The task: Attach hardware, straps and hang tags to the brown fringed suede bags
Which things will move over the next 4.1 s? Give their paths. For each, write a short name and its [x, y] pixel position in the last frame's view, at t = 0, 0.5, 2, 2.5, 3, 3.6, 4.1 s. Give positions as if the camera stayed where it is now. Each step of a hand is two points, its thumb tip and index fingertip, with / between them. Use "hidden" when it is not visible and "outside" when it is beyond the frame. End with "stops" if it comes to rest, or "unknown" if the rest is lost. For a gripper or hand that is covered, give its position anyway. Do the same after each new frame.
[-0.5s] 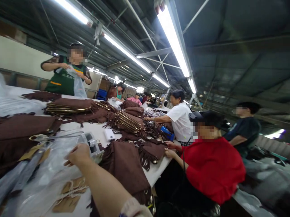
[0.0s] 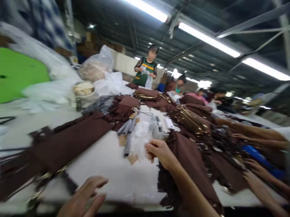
small clear plastic sleeve: [148, 153] [97, 185] [49, 202] outside outside outside outside
right hand: [144, 144]/[147, 151] [100, 179]/[109, 179] [63, 181]/[75, 182] [31, 209]/[57, 197] outside/[24, 202] outside/[23, 204] [3, 213]/[29, 202]

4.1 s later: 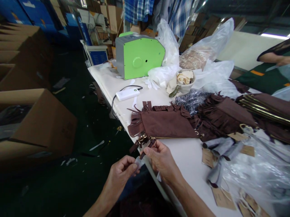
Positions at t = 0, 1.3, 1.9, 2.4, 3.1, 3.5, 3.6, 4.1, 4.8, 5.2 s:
small clear plastic sleeve: [140, 162] [139, 160] [144, 151] [146, 144] [144, 148] [143, 147] [144, 147] [149, 149] [145, 152] [151, 144]
left hand: [138, 163]/[136, 167] [139, 161]/[138, 164] [147, 153]/[144, 146] [149, 145]/[143, 139] [147, 151]/[147, 150] [146, 148]/[143, 150] [148, 148]/[144, 153] [150, 149]/[152, 156] [148, 143]/[149, 150] [153, 145]/[151, 146]
right hand: [145, 148]/[148, 148] [143, 150]/[146, 149] [151, 140]/[151, 149] [153, 137]/[155, 144] [154, 137]/[154, 144] [155, 139]/[159, 146] [155, 141]/[159, 146] [155, 140]/[158, 146] [156, 141]/[155, 147] [156, 143]/[156, 147]

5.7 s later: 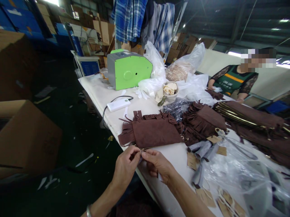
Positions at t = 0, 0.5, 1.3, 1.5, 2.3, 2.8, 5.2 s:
small clear plastic sleeve: [140, 156] [137, 156] [139, 153] [140, 153] [135, 158] [132, 161] hidden
left hand: [141, 152]/[141, 155] [137, 154]/[134, 163] [139, 154]/[136, 158] [137, 155]/[138, 159] [134, 163]/[139, 161] [127, 154]/[129, 159] unknown
right hand: [143, 153]/[145, 157] [143, 150]/[144, 156] [141, 155]/[145, 157] [142, 155]/[144, 157] [137, 151]/[142, 156] [136, 151]/[141, 157] outside

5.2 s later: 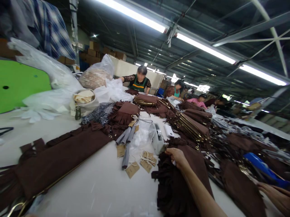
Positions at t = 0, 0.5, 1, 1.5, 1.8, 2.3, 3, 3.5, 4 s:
right hand: [167, 149]/[168, 152] [78, 197]/[87, 202] outside outside outside outside outside outside outside

